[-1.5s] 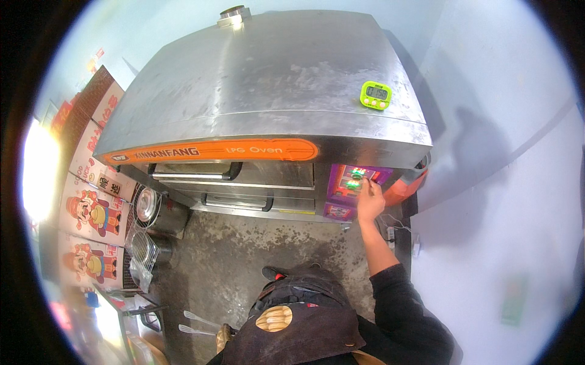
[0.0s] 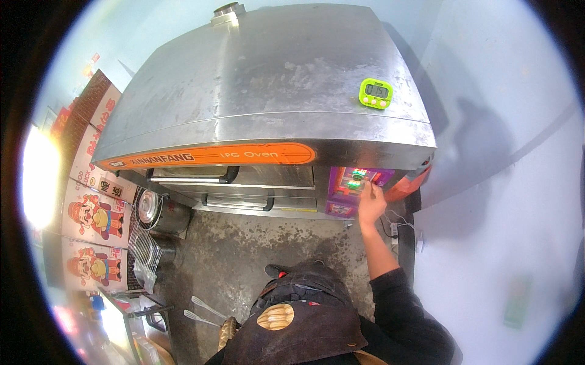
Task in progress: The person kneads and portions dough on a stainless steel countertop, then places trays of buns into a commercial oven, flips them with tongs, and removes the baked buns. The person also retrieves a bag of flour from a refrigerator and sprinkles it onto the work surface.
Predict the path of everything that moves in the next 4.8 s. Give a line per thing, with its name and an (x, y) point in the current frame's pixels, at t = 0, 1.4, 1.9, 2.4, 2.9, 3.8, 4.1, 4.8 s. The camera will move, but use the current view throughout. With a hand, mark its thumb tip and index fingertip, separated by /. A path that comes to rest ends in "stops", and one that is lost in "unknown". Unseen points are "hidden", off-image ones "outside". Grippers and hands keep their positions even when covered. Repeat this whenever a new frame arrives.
metal tongs: (214, 317) (194, 324) (162, 328) (157, 308) (155, 325) stops
yellow quilted oven mitt: (228, 332) (216, 346) (185, 347) (177, 351) outside outside outside outside
left hand: (229, 302)/(228, 301) (208, 322)/(210, 317) (179, 329)/(178, 320) (165, 343)/(166, 334) outside/(199, 363) outside outside outside
right hand: (367, 183)/(368, 184) (315, 261)/(313, 251) (201, 320)/(197, 307) (174, 311)/(176, 307) (164, 325)/(166, 321) (184, 358)/(189, 356) outside outside

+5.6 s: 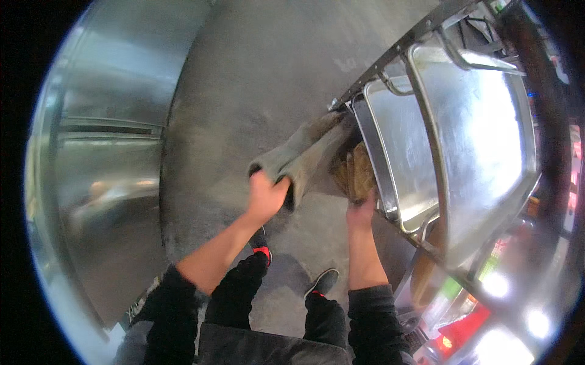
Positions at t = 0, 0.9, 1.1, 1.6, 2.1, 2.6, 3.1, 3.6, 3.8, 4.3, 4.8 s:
yellow quilted oven mitt: (359, 172) (334, 168) (334, 168) (334, 168) (334, 168) hidden hidden hidden hidden hidden hidden
pair of grey heat gloves: (302, 157) outside outside hidden hidden hidden hidden hidden hidden hidden hidden
steel refrigerator door: (126, 64) (126, 64) (126, 64) (126, 64) (119, 43) (203, 6) outside stops
white smiley-face plastic bag: hidden hidden hidden hidden hidden hidden hidden hidden hidden (68, 88) (88, 59)
left hand: (289, 178)/(287, 167) outside outside (74, 271)/(66, 259) (88, 230)/(86, 217) (83, 221)/(80, 207) (127, 79)/(123, 74) (89, 73)/(84, 73) (76, 71)/(70, 75) (63, 127)/(60, 131) (63, 102)/(59, 107)
right hand: (370, 188)/(368, 181) outside outside (313, 294)/(317, 283) (92, 121)/(84, 132) (274, 103)/(265, 112) (195, 48)/(198, 48) (204, 51)/(205, 48) (215, 45)/(216, 42) (246, 72)/(248, 68) (226, 54)/(229, 52)

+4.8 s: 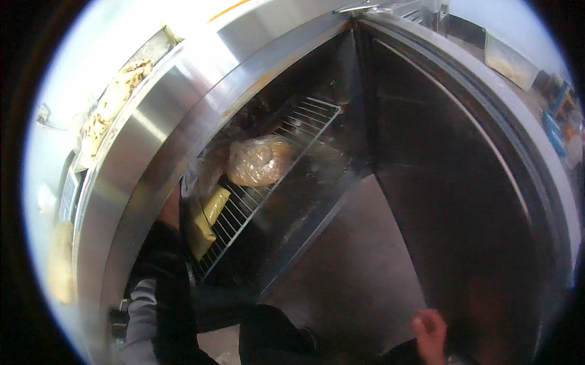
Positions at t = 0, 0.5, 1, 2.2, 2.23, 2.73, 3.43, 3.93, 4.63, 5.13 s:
white smiley-face plastic bag: (225, 147) (308, 166) hidden hidden hidden hidden hidden (94, 20) (44, 120) hidden
left hand: (172, 163)/(167, 162) (279, 180)/(287, 173) unknown
right hand: (414, 323)/(416, 313) (404, 339)/(409, 328) unknown

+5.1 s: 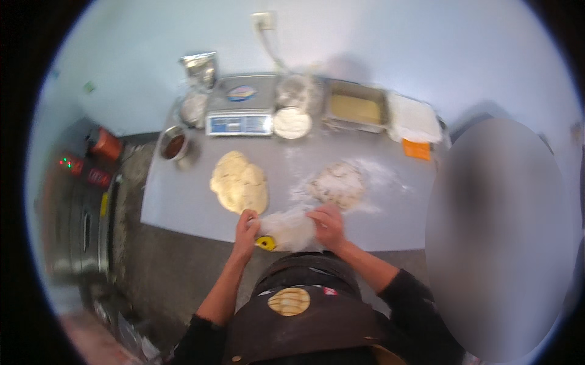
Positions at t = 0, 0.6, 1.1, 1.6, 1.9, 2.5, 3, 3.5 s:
white smiley-face plastic bag: (286, 231) (279, 233) (248, 238) (226, 236) (231, 240) (210, 239) (190, 229) (195, 230)
left hand: (261, 221)/(261, 216) (256, 234)/(257, 233) (220, 235)/(222, 234) (194, 239)/(195, 235) (200, 238)/(202, 236) (177, 235)/(179, 233) (156, 228)/(156, 224) (154, 219)/(153, 215)
right hand: (313, 218)/(308, 212) (292, 221)/(287, 211) (371, 184)/(387, 177) (392, 186)/(406, 179) (364, 195)/(373, 179) (389, 177)/(399, 167) (357, 180)/(359, 166) (372, 183)/(382, 172)

